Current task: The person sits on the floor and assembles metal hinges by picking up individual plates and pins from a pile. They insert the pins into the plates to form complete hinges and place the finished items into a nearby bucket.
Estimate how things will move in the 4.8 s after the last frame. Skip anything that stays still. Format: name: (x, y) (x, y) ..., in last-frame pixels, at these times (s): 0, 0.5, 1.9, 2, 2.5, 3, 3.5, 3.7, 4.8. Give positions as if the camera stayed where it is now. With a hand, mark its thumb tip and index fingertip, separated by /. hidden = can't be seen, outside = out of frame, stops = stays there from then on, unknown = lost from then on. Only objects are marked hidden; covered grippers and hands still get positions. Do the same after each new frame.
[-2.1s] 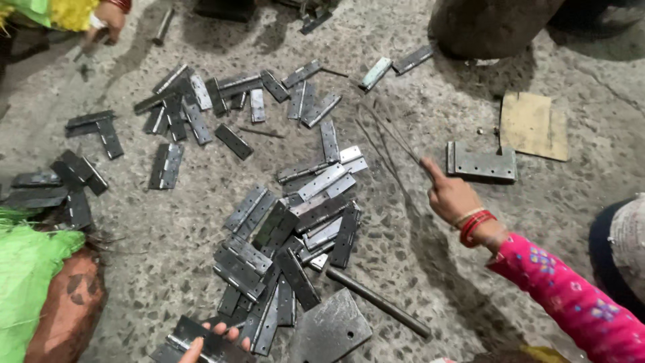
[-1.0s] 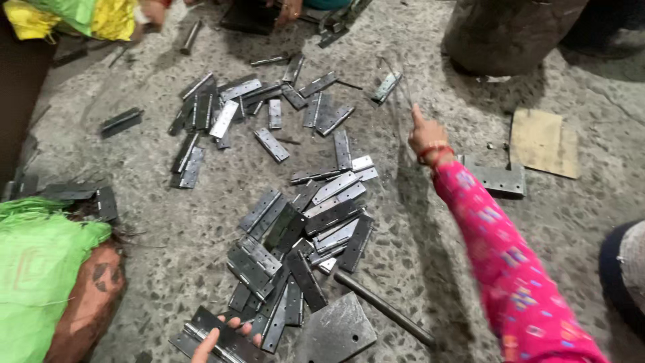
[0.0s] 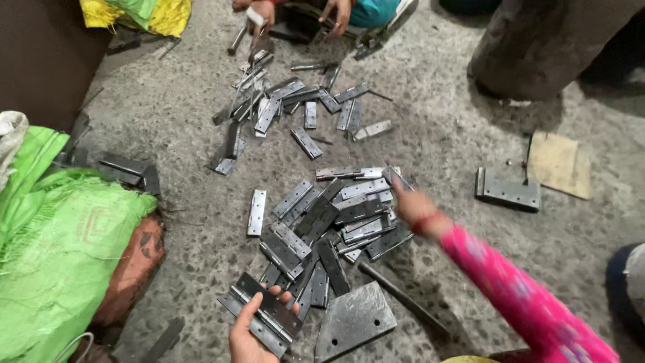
bent wire loop tool: (388, 161) (407, 211) (310, 318) (326, 336) outside outside stops
stack of metal hinges: (260, 314) (258, 320) (171, 347) (164, 346) (193, 337) (217, 333) (215, 334) (217, 333) (202, 338)
greenish metal hinge: (373, 130) hidden (408, 291) stops
grey metal hinge: hidden hidden hidden hidden hidden (299, 262) (332, 310) (334, 305) hidden
left hand: (257, 293)/(263, 284) (251, 303)/(258, 291) (156, 333)/(168, 319) (149, 334)/(162, 318) (179, 321)/(189, 304) (214, 315)/(216, 299) (216, 318)/(212, 300) (219, 316)/(217, 299) (189, 315)/(192, 298)
right hand: (400, 203)/(396, 176) (438, 252)/(433, 214) (416, 339)/(385, 300) (422, 348)/(396, 307) (266, 317)/(271, 298) (301, 282)/(307, 270) (348, 336)/(341, 317) (344, 306)/(350, 303) (297, 251)/(301, 250)

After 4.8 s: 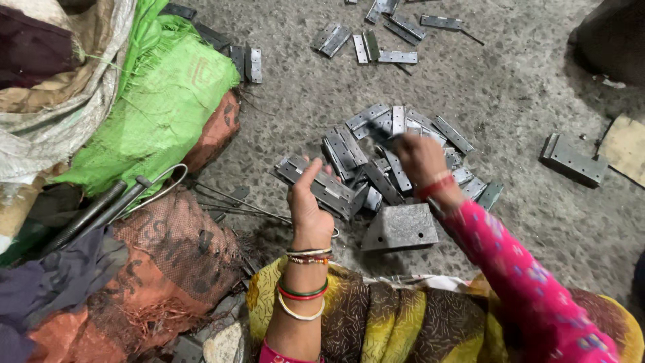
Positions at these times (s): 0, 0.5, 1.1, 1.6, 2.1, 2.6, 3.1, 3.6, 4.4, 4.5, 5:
stack of metal hinges: (317, 187) (306, 184) (313, 184) (324, 186) (326, 190) (330, 191) (328, 187) (330, 202) (319, 266) (322, 271) (362, 221)
grey metal hinge: hidden (342, 152) (349, 134) hidden hidden hidden hidden hidden hidden hidden hidden
grey metal hinge: hidden hidden hidden hidden hidden hidden hidden (410, 213) (409, 224) (412, 227) hidden
left hand: (317, 162)/(312, 156) (305, 163)/(307, 158) (305, 155)/(309, 156) (322, 167)/(329, 162) (325, 175)/(335, 164) (331, 174)/(337, 166) (327, 172)/(334, 163) (326, 184)/(334, 175) (308, 244)/(321, 239) (315, 245)/(326, 241) (353, 209)/(362, 200)
right hand: (395, 150)/(396, 151) (348, 150)/(362, 143) (370, 127)/(370, 129) (379, 182)/(386, 179) (418, 219)/(405, 195) (405, 224)/(396, 208) (429, 213)/(418, 196) (420, 234)/(415, 213) (426, 236)/(425, 231) (430, 228)/(432, 222) (407, 173)/(410, 169)

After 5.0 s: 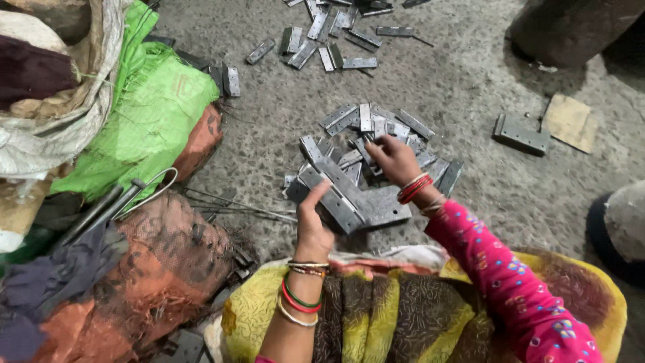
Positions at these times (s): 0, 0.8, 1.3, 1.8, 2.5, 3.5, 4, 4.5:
thick steel rod: hidden hidden hidden (413, 196) (445, 109) (386, 186) (414, 191) (425, 186)
stack of metal hinges: (328, 197) (305, 182) (324, 183) (347, 168) (371, 185) (367, 193) (373, 186) (395, 198)
grey metal hinge: (369, 154) (379, 167) (335, 155) hidden hidden hidden hidden hidden
left hand: (318, 186)/(326, 179) (291, 166)/(298, 156) (301, 166)/(322, 160) (368, 173)/(359, 166) (384, 194)/(372, 175) (384, 195)/(371, 177) (386, 191)/(376, 176) (392, 178)/(402, 176)
right hand: (367, 154)/(371, 153) (398, 175)/(397, 181) (373, 169)/(368, 168) (425, 202)/(435, 197) (444, 159)/(439, 167) (403, 195)/(416, 199) (420, 197)/(431, 200) (408, 211)/(397, 202)

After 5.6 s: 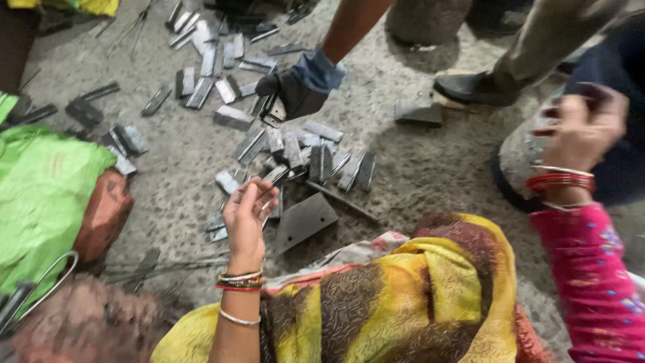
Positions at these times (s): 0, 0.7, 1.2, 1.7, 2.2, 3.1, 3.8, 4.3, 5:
greenish metal hinge: (365, 171) (369, 166) (371, 157) (278, 154) (271, 201) (254, 197) (263, 211) (268, 221) hidden
dark metal hinge: hidden hidden hidden hidden hidden hidden (318, 135) (306, 184) (290, 198)
left hand: (251, 187)/(258, 183) (222, 195)/(226, 188) (226, 196)/(226, 190) (233, 201)/(235, 197) (264, 197)/(270, 197) (224, 187)/(248, 180) (255, 196)/(263, 190) (274, 202)/(272, 204) (274, 200)/(266, 203)
right hand: (570, 96)/(578, 88) (366, 174)/(381, 167) (372, 154)/(378, 156) (306, 206)/(309, 194) (284, 203)/(290, 202) (293, 151)/(312, 150) (319, 163)/(325, 154) (310, 209)/(315, 195) (301, 194)/(299, 200)

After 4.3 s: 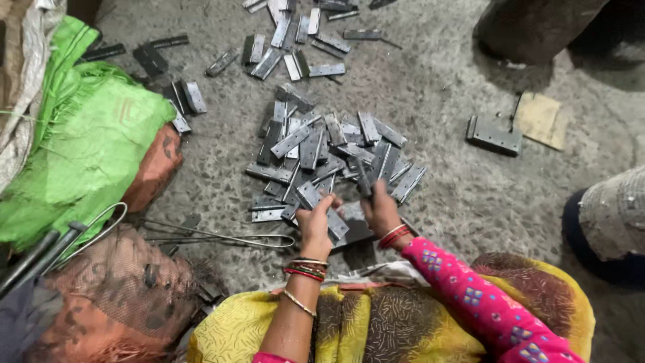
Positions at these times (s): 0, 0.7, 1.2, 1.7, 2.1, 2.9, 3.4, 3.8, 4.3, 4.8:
stack of metal hinges: hidden (337, 198) (334, 198) (330, 194) (330, 195) (336, 202) (331, 203) (333, 211) (330, 196) (320, 194)
dark metal hinge: (364, 178) (350, 191) hidden hidden hidden hidden hidden hidden hidden hidden
dark metal hinge: (384, 163) (384, 163) (387, 163) (391, 153) (391, 142) hidden hidden hidden hidden hidden
dark metal hinge: hidden (409, 177) (409, 177) (409, 177) (409, 177) (420, 167) (422, 125) (376, 161) (350, 181) hidden
left hand: (333, 192)/(330, 193) (331, 189)/(322, 189) (343, 184)/(349, 181) (338, 184)/(335, 174) (336, 177)/(336, 176) (339, 188)/(342, 181) (336, 192)/(339, 188) (340, 190)/(340, 191) (328, 183)/(317, 191) (320, 175)/(329, 181)
right hand: (361, 205)/(370, 192) (363, 191)/(357, 195) (386, 152)/(399, 164) (383, 164)/(406, 157) (394, 147)/(397, 148) (411, 178)/(430, 175) (410, 157)/(415, 153) (369, 191)/(379, 178) (364, 184)/(360, 188) (341, 201)/(342, 190)

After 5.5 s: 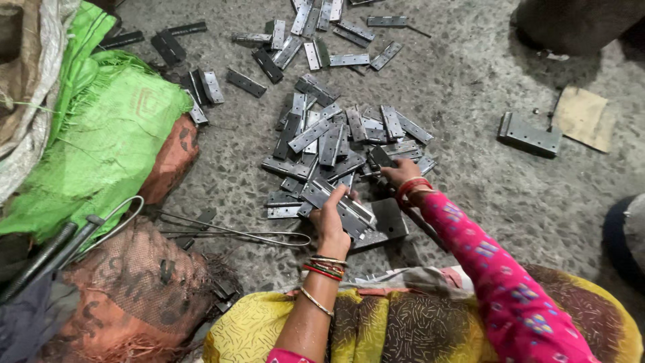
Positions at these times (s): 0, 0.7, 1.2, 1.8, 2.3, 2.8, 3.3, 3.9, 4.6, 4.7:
thick steel rod: (421, 224) (421, 224) (421, 224) (421, 224) (421, 224) (415, 212) (412, 209) (414, 243) (416, 260) (414, 252)
stack of metal hinges: (339, 208) (343, 212) (337, 207) (341, 205) (344, 203) (351, 199) (369, 211) (370, 214) stops
dark metal hinge: (383, 161) (380, 208) hidden hidden hidden hidden hidden hidden hidden hidden
grey metal hinge: (423, 165) (423, 165) (423, 165) (434, 162) (410, 166) hidden hidden hidden hidden hidden
left hand: (343, 186)/(341, 187) (346, 190)/(346, 195) (340, 190)/(344, 189) (346, 190)/(347, 189) (343, 181)/(351, 186) (375, 195)/(370, 191) (387, 220)/(369, 199) (387, 223)/(371, 201) (390, 222)/(375, 203) (390, 221)/(375, 205)
right hand: (382, 165)/(391, 163) (388, 204)/(390, 203) (386, 196)/(383, 187) (424, 183)/(419, 173) (406, 165)/(413, 156) (412, 210)/(418, 200) (414, 214)/(422, 205) (410, 228)/(413, 222) (408, 227)/(410, 213) (407, 230)/(411, 220)

